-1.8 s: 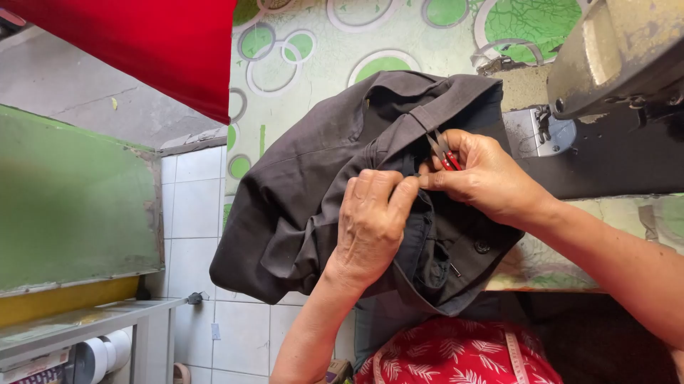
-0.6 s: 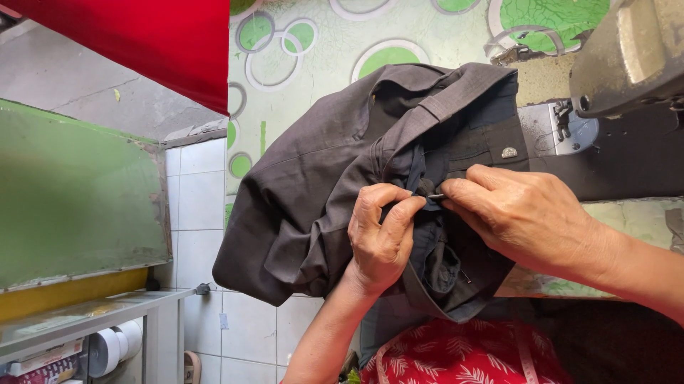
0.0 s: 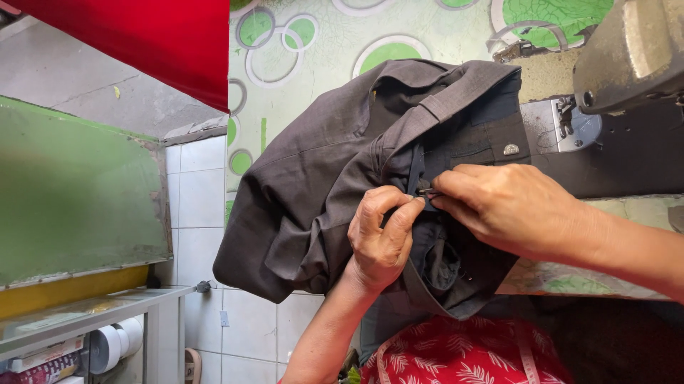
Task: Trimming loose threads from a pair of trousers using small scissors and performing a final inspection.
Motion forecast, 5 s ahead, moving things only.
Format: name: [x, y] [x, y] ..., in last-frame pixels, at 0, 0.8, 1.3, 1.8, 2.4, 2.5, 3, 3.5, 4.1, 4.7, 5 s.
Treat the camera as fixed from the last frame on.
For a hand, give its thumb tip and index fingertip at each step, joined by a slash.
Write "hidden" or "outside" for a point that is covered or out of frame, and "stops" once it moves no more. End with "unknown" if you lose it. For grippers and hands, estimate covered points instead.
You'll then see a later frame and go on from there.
dark gray trousers: [358, 181] [381, 183] [384, 194] [373, 199] [374, 214] [374, 223] [417, 226] [424, 234] [419, 233] [417, 238] [406, 233]
small red-handled thread snips: [433, 192] [457, 178] [475, 169] [480, 173] [480, 310] [586, 281] [605, 209] [631, 197] [631, 206] [485, 235] [495, 224]
left hand: [400, 202]/[420, 198] [431, 205]/[449, 206] [443, 194]/[445, 195] [385, 206]/[378, 175] [394, 173]/[397, 208] [404, 209]/[396, 223] [434, 161]/[430, 167] [425, 171]/[436, 181] [418, 203]/[429, 186] [406, 185]/[411, 176] [374, 175]/[381, 157]
right hand: [438, 206]/[450, 195] [437, 197]/[444, 180] [444, 192]/[450, 174] [454, 201]/[460, 187] [476, 315]/[460, 289] [534, 277]/[527, 256] [567, 219]/[558, 209] [581, 201]/[581, 195] [581, 201]/[584, 200] [495, 231]/[473, 200] [496, 220]/[483, 211]

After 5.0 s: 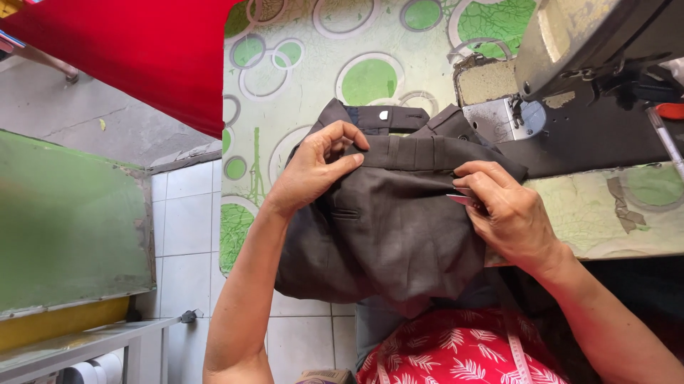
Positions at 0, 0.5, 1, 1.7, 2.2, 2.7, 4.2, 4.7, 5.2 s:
dark gray trousers: [390, 211] [391, 216] [390, 215] [388, 215] [387, 216] [386, 217] [381, 229] [390, 223] [392, 218]
small red-handled thread snips: [466, 198] [466, 197] [415, 185] [433, 181] [420, 188] [448, 170] [389, 186] [423, 150] [530, 173]
left hand: [359, 160]/[365, 143] [392, 173]/[404, 159] [386, 168]/[397, 150] [390, 168]/[400, 152] [392, 169]/[405, 156] [398, 159]/[410, 156] [360, 167]/[358, 166] [368, 178]/[367, 181] [388, 163]/[378, 157]
right hand: [467, 197]/[454, 188] [439, 205]/[447, 172] [409, 192]/[410, 194] [419, 186]/[419, 190] [409, 178]/[409, 174] [415, 182]/[413, 192] [388, 200]/[418, 193] [413, 166]/[437, 156] [501, 216]/[489, 187]

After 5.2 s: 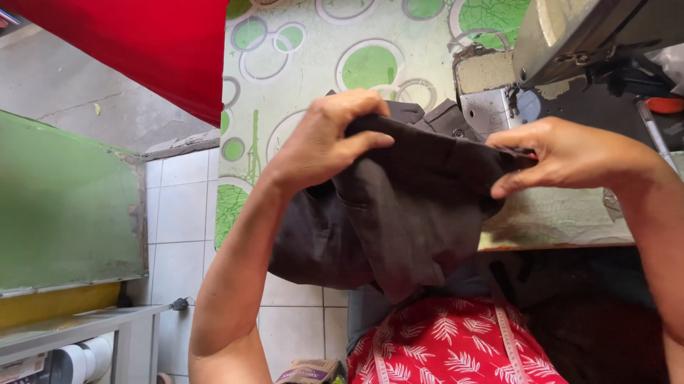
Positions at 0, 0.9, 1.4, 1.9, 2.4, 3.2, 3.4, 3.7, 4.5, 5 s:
dark gray trousers: [390, 197] [387, 197] [388, 200] [387, 206] [342, 224] [353, 295] [353, 271] [355, 291] [359, 176] [358, 170]
small red-handled thread snips: [526, 158] [495, 211] [498, 216] [507, 204] [447, 242] [465, 263] [471, 265] [467, 278] [458, 305] [452, 301]
left hand: [389, 139]/[379, 133] [362, 205]/[360, 224] [368, 201]/[375, 202] [307, 176]/[318, 181] [245, 210]/[241, 189] [318, 327]/[276, 283] [296, 300]/[253, 265] [258, 279]/[212, 252] [307, 114]/[329, 87] [414, 181]/[407, 167]
right hand: [496, 199]/[485, 172] [511, 187]/[510, 199] [518, 196]/[504, 199] [497, 212]/[501, 185] [473, 232]/[456, 236] [447, 272]/[426, 272] [438, 277]/[419, 272] [500, 262]/[498, 251] [466, 313]/[427, 275] [456, 303]/[428, 274]

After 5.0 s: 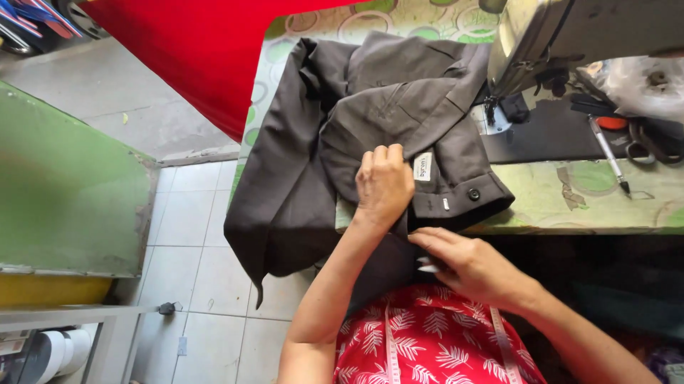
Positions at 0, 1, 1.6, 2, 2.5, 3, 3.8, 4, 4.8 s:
dark gray trousers: [358, 149] [361, 134] [362, 139] [360, 138] [364, 140] stops
small red-handled thread snips: [430, 266] hidden [445, 170] [454, 170] [454, 171] [445, 167] [451, 161] [449, 165] [434, 174]
left hand: [405, 167]/[399, 154] [408, 191]/[398, 145] [405, 185]/[405, 164] [427, 166]/[411, 166] [404, 166]/[405, 171] [405, 169]/[396, 166] [410, 180]/[406, 177] [407, 181]/[405, 179] [415, 182]/[409, 185]
right hand: [434, 271]/[410, 238] [416, 185]/[428, 152] [420, 180]/[421, 170] [419, 182]/[429, 167] [423, 181]/[434, 167] [422, 178]/[423, 170] [421, 171]/[427, 162] [416, 174]/[421, 166] [420, 181]/[423, 180]

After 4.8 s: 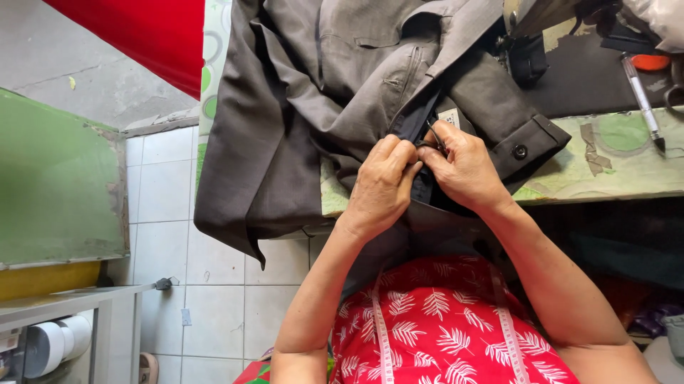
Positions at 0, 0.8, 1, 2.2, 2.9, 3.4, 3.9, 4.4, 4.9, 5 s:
dark gray trousers: [355, 112] [365, 106] [369, 105] [364, 105] [369, 109] [379, 105] [384, 107] [376, 109] stops
small red-handled thread snips: [438, 142] [455, 129] [457, 129] [445, 132] [439, 141] [433, 146] [451, 218] [498, 169] [423, 147] [427, 142]
left hand: [418, 160]/[411, 166] [417, 159]/[424, 161] [437, 166]/[410, 161] [412, 159]/[413, 167] [424, 165]/[420, 167] [425, 189]/[422, 190] [399, 150]/[405, 144] [401, 172]/[414, 171] [422, 179]/[420, 186] [437, 196]/[437, 201]
right hand: [421, 151]/[425, 151] [425, 144]/[431, 149] [424, 146]/[428, 147] [427, 136]/[436, 140] [416, 161]/[429, 148] [420, 156]/[430, 151] [451, 206]/[446, 190] [465, 156]/[462, 162] [412, 153]/[422, 161] [420, 149]/[433, 156]

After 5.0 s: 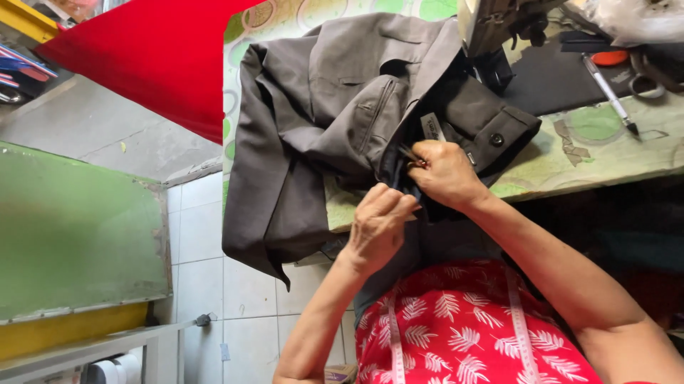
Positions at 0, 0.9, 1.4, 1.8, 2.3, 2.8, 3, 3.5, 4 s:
small red-handled thread snips: [413, 158] [424, 179] [417, 182] [409, 182] [437, 202] [427, 223] [425, 222] [425, 198] [446, 194]
left hand: [413, 200]/[416, 206] [398, 213]/[403, 218] [397, 209]/[396, 217] [394, 215]/[401, 219] [393, 213]/[394, 214] [351, 218]/[351, 213] [353, 218]/[352, 216] [367, 217]/[366, 213] [359, 180]/[372, 188]
right hand: [407, 165]/[420, 169] [404, 195]/[413, 199] [401, 200]/[410, 199] [397, 190]/[409, 197] [415, 214]/[416, 197] [435, 224]/[426, 211] [433, 221]/[424, 211] [430, 197]/[418, 181] [458, 184]/[443, 182]

